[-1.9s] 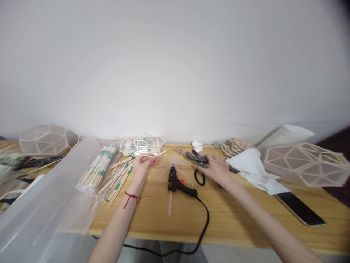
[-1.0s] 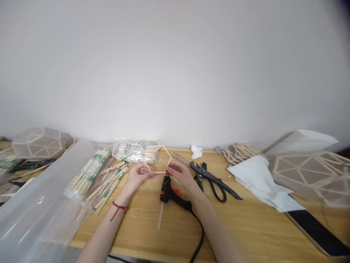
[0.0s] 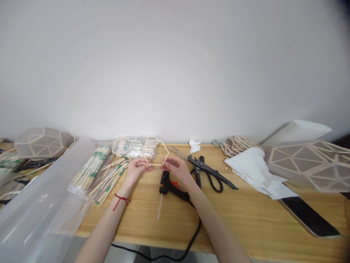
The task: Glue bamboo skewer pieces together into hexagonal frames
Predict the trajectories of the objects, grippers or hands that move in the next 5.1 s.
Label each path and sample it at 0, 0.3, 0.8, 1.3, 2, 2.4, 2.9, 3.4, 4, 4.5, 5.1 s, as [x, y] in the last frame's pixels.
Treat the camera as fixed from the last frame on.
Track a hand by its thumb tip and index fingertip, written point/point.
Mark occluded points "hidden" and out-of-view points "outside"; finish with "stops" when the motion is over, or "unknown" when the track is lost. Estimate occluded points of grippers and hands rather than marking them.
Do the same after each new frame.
black hot glue gun: [168, 186] [168, 186] [168, 186] [168, 186] [168, 186] [168, 186] [168, 186] [168, 186] [168, 183] [181, 154] [180, 161]
hexagonal bamboo skewer frame: [156, 153] [156, 154] [156, 153] [157, 153] [157, 153] [155, 151] [140, 144] [135, 146] [141, 148] [145, 148] [145, 146]
left hand: [153, 165]/[150, 162] [152, 164]/[149, 163] [153, 164]/[150, 163] [154, 165]/[150, 163] [153, 165]/[150, 163] [151, 164]/[149, 161] [142, 156]/[139, 155] [143, 157]/[140, 155] [144, 158]/[142, 157] stops
right hand: [164, 162]/[164, 161] [162, 163]/[163, 162] [162, 164]/[164, 161] [161, 166]/[164, 162] [163, 164]/[164, 161] [165, 160]/[164, 158] [165, 167]/[167, 171] [173, 192]/[173, 184] [176, 191]/[168, 177] [173, 159]/[174, 159] [173, 164]/[173, 163]

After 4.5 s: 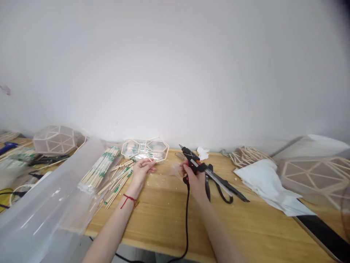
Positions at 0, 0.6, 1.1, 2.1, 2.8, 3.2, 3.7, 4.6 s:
black hot glue gun: [192, 160] [190, 166] [194, 166] [196, 166] [195, 166] [194, 167] [192, 165] hidden
hexagonal bamboo skewer frame: [155, 151] [155, 149] [164, 154] [163, 152] [170, 156] [170, 156] [159, 150] [152, 149]
left hand: [156, 162]/[153, 160] [155, 161]/[153, 159] [162, 166]/[159, 165] [160, 165]/[157, 163] [165, 169]/[162, 167] [166, 170]/[163, 168] [159, 164]/[156, 162] [156, 161]/[153, 160]
right hand: [184, 164]/[184, 164] [184, 169]/[183, 169] [179, 167]/[185, 168] [182, 165]/[186, 167] [179, 167]/[185, 167] [179, 167]/[185, 167] [199, 162]/[187, 169] unknown

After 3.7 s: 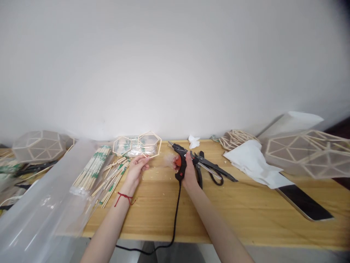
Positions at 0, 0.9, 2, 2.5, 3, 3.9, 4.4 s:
black hot glue gun: [181, 155] hidden hidden [171, 164] [159, 187] [156, 189] [156, 189]
hexagonal bamboo skewer frame: [149, 145] [142, 144] [142, 144] [141, 143] [139, 144] [159, 150] [159, 150]
left hand: [150, 159]/[148, 157] [147, 156]/[145, 155] [147, 156]/[145, 155] [144, 155]/[142, 154] [145, 156]/[144, 155] [156, 163]/[153, 162] [156, 162]/[152, 162]

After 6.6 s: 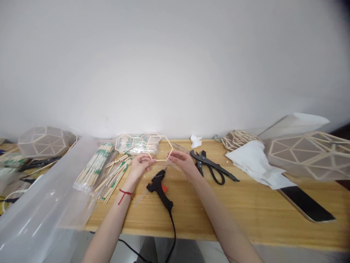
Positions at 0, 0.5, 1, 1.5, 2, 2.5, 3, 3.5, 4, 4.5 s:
hexagonal bamboo skewer frame: [160, 148] [160, 149] [160, 149] [160, 148] [159, 148] [160, 150] [160, 149] [160, 150] [161, 154] [163, 164]
left hand: [157, 161]/[154, 160] [157, 161]/[153, 162] [157, 160]/[153, 161] [157, 161]/[153, 161] [156, 159]/[152, 159] [154, 159]/[150, 156] [147, 152]/[147, 150] [148, 154]/[147, 151] [149, 155]/[147, 152] [152, 159]/[152, 155]
right hand: [169, 158]/[169, 154] [169, 157]/[170, 154] [169, 158]/[170, 154] [169, 157]/[170, 155] [169, 157]/[169, 154] [169, 155]/[170, 157] [165, 159]/[167, 161] [163, 162]/[164, 163] [164, 161]/[164, 157] [173, 154]/[167, 159]

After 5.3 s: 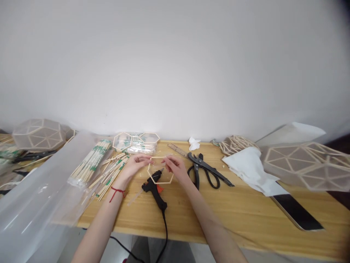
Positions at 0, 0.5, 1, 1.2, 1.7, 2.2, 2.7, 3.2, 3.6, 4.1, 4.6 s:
hexagonal bamboo skewer frame: [161, 169] [161, 170] [161, 170] [161, 171] [162, 164] [158, 161] [159, 165] stops
right hand: [165, 158]/[162, 163] [164, 157]/[161, 161] [165, 156]/[162, 161] [165, 156]/[162, 161] [168, 154]/[165, 155] [166, 155]/[166, 155] [165, 156]/[163, 156] [166, 156]/[164, 158] stops

